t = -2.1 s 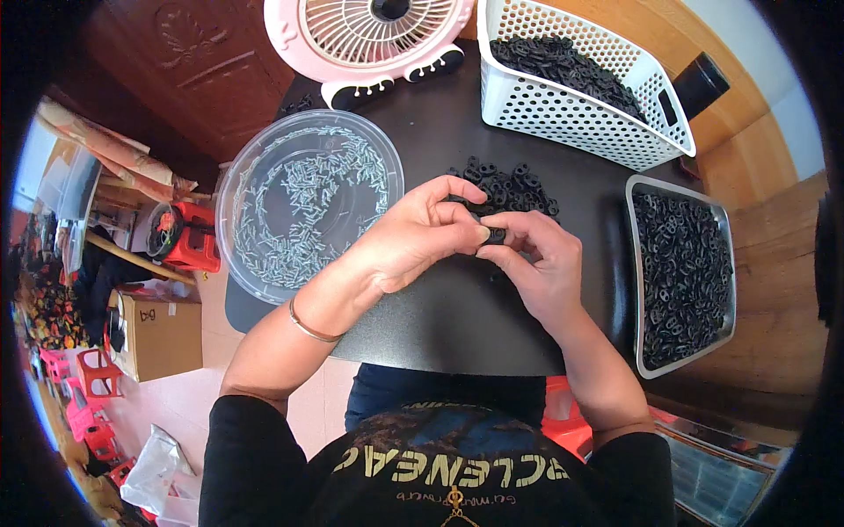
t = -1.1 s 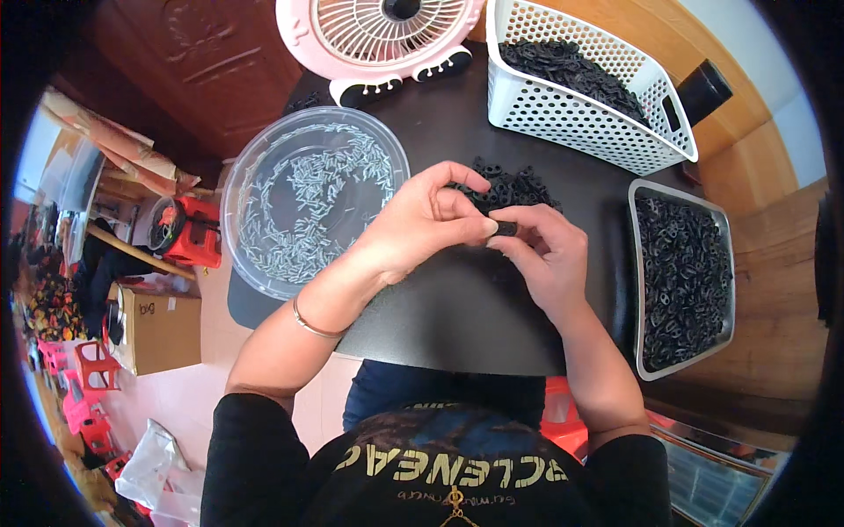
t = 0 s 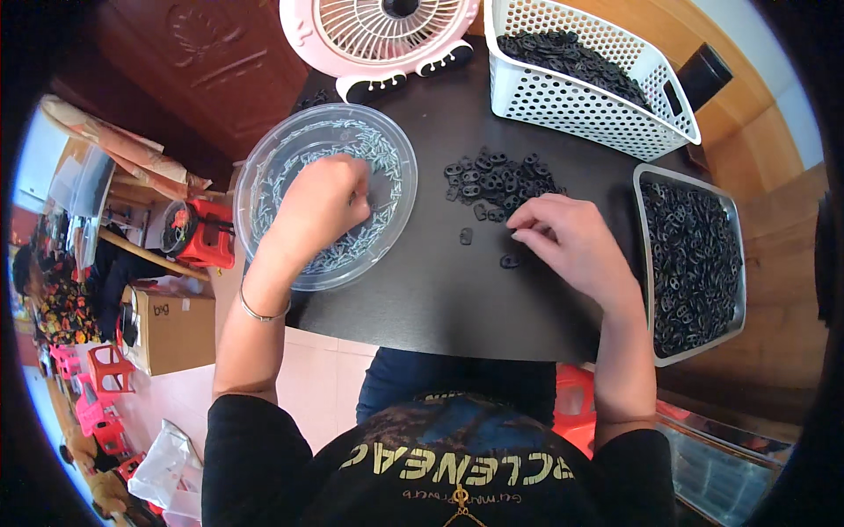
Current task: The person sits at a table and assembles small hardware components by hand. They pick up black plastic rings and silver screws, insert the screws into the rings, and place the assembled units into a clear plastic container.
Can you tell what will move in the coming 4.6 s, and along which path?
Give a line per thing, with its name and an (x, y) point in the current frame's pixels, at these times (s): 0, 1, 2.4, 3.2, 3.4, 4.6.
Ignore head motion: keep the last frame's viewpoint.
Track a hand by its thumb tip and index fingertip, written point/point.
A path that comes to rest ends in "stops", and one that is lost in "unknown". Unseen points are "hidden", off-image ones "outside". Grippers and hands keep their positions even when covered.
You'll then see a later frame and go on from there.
left hand: (359, 195)/(358, 187) (472, 182)/(471, 151) (486, 193)/(480, 146) (480, 184)/(473, 145) (481, 186)/(470, 137) (482, 188)/(480, 189)
right hand: (524, 234)/(521, 222) (504, 196)/(499, 157) (501, 199)/(502, 188) (502, 197)/(502, 185) stops

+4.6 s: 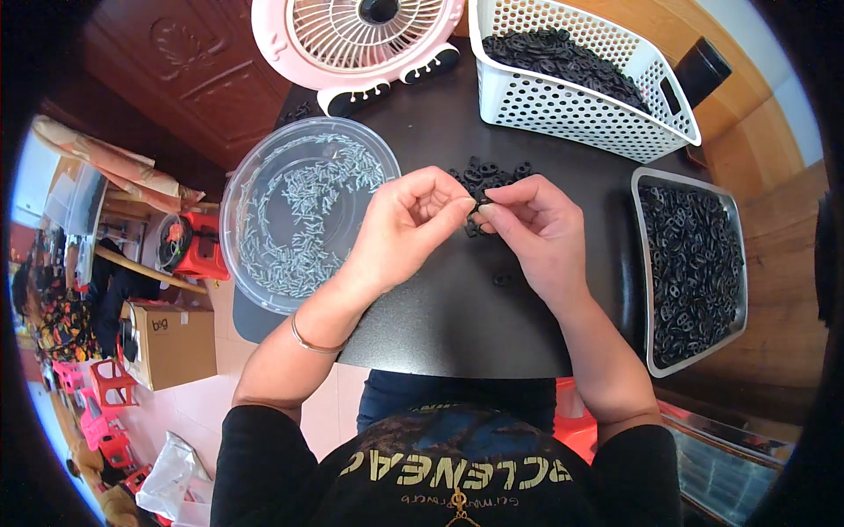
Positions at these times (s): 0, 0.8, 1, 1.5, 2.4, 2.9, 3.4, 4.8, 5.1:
black plastic ring: (483, 200) (476, 205) (477, 203) (478, 205) (519, 168) (506, 185) (489, 203) stops
black plastic ring cover: (501, 279) (501, 279) (501, 279) (501, 279) (488, 230) (479, 198) (476, 193) (481, 200) (483, 200)
left hand: (468, 207)/(467, 207) (465, 196)/(464, 209) (463, 197)/(461, 209) (465, 205)/(460, 209) (486, 273)/(493, 257) (460, 196)/(464, 189) (462, 200)/(465, 175) (471, 213)/(477, 188) (472, 214)/(478, 190)
right hand: (491, 210)/(492, 197) (491, 215)/(493, 207) (490, 219)/(491, 213) (492, 219)/(494, 215) (526, 173)/(524, 157) (514, 194)/(514, 176) (495, 213)/(498, 194) stops

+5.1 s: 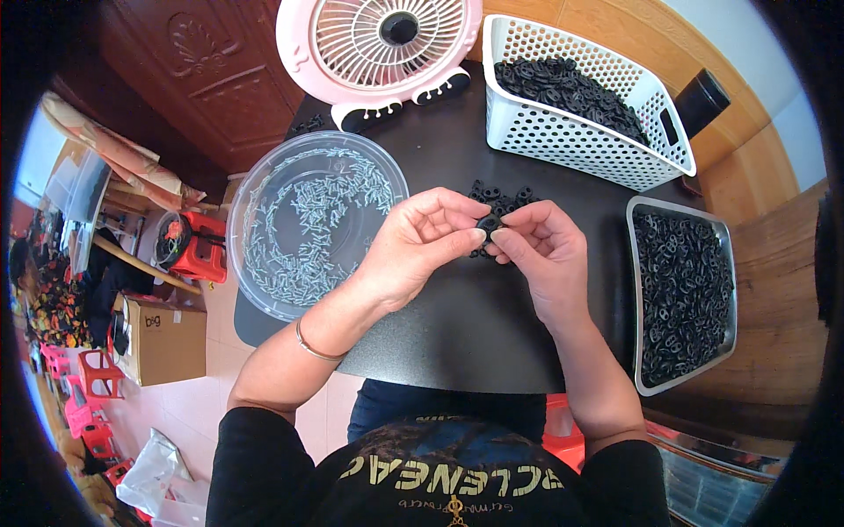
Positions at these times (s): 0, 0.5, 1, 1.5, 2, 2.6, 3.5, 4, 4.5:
black plastic ring: (492, 228) (491, 230) (490, 233) (491, 231) (491, 232) (489, 251) (485, 234) (488, 244) (484, 228)
black plastic ring cover: (489, 224) (490, 227) (489, 230) (488, 228) (490, 229) (488, 250) (483, 233) (487, 243) (482, 227)
left hand: (478, 236)/(484, 214) (479, 241)/(486, 218) (477, 241)/(487, 222) (477, 237)/(487, 217) (477, 240)/(488, 220) (476, 248)/(481, 217) (470, 230)/(467, 201) (471, 239)/(475, 207) (467, 225)/(465, 195)
right hand: (500, 234)/(506, 222) (501, 236)/(507, 227) (499, 239)/(505, 231) (499, 238)/(505, 229) (498, 240)/(503, 224) (479, 269)/(486, 235) (484, 253)/(482, 214) (477, 260)/(481, 227) (479, 246)/(482, 205)

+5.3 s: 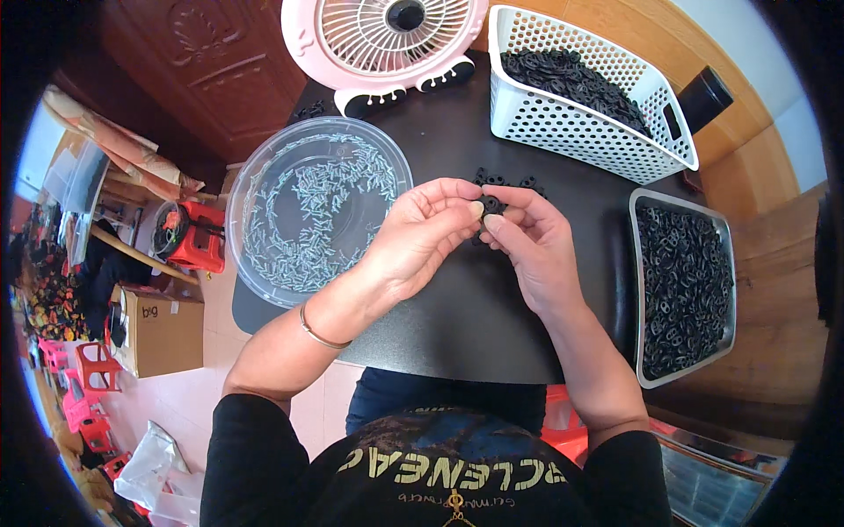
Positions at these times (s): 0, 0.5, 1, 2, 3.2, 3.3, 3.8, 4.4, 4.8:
black plastic ring: (491, 207) (492, 207) (487, 221) (490, 228) hidden hidden hidden hidden hidden
black plastic ring cover: (491, 206) (492, 206) (487, 220) (490, 228) hidden hidden hidden hidden hidden
left hand: (475, 205)/(481, 194) (473, 207)/(476, 200) (470, 216)/(472, 201) (474, 222)/(478, 192) (325, 212)/(333, 199) (327, 221)/(332, 210) (337, 209)/(338, 204) (301, 184)/(310, 178) (290, 189)/(297, 181)
right hand: (494, 220)/(488, 191) (493, 222)/(493, 194) (481, 238)/(486, 202) (475, 248)/(481, 209) (568, 130)/(586, 100) (558, 170)/(562, 143) (526, 244)/(523, 224) (511, 257)/(510, 244) (517, 244)/(512, 232)

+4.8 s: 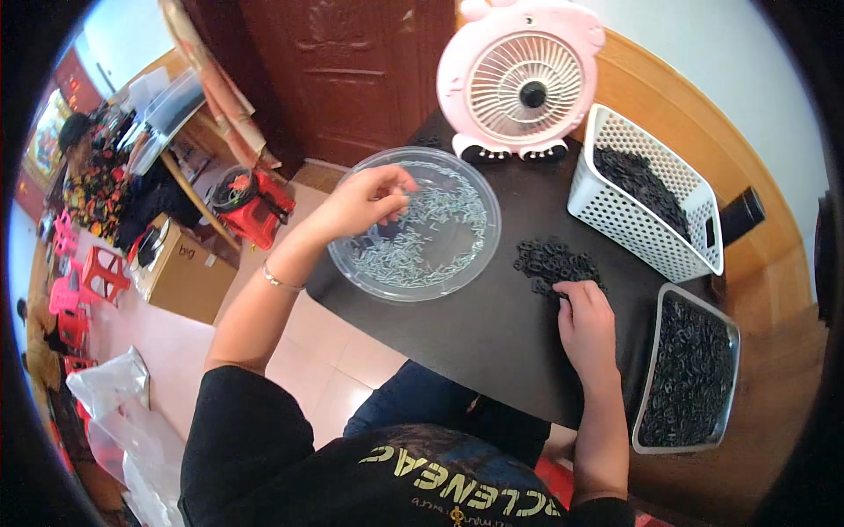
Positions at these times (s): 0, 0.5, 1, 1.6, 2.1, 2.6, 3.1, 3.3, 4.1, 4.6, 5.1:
black plastic ring: hidden hidden hidden hidden hidden (583, 326) (575, 260) (573, 264) (566, 266) (567, 267) (572, 262)
small silver screw: hidden hidden hidden hidden hidden hidden hidden hidden hidden (560, 267) (537, 320)
left hand: (406, 197)/(412, 193) (405, 214)/(410, 208) (411, 227)/(420, 223) (406, 227)/(407, 222) (404, 223)/(410, 217) (561, 274)/(558, 265) (556, 261)/(564, 250) (555, 261)/(560, 238) (553, 263)/(557, 239) (558, 267)/(561, 236) (553, 263)/(555, 257)
right hand: (566, 300)/(565, 289) (576, 291)/(580, 277) (575, 291)/(580, 277) (593, 289)/(596, 273) (605, 299)/(608, 294) (589, 335)/(591, 325) (580, 269)/(579, 255) (578, 271)/(579, 257) (571, 274)/(574, 261) (572, 272)/(571, 262) (578, 268)/(578, 261)

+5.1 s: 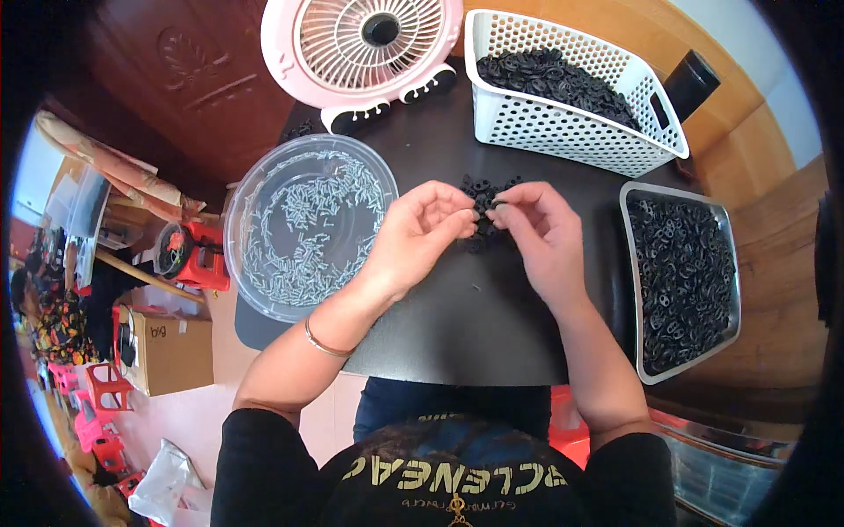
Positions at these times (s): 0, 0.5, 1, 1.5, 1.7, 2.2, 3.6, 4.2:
black plastic ring: (496, 204) (518, 187) (499, 202) (493, 212) stops
small silver screw: (476, 287) (478, 263) (480, 237) (482, 209) (479, 210) (479, 214) hidden hidden
left hand: (472, 214)/(473, 204) (485, 324)/(486, 304) (498, 309)/(492, 298) (473, 216)/(478, 206) (469, 214)/(472, 200) (466, 214)/(464, 194) (474, 212)/(473, 220) (475, 224)/(476, 222)
right hand: (506, 209)/(504, 200) (526, 191)/(521, 179) (509, 207)/(507, 196) (500, 221)/(493, 201) (498, 225)/(493, 205) stops

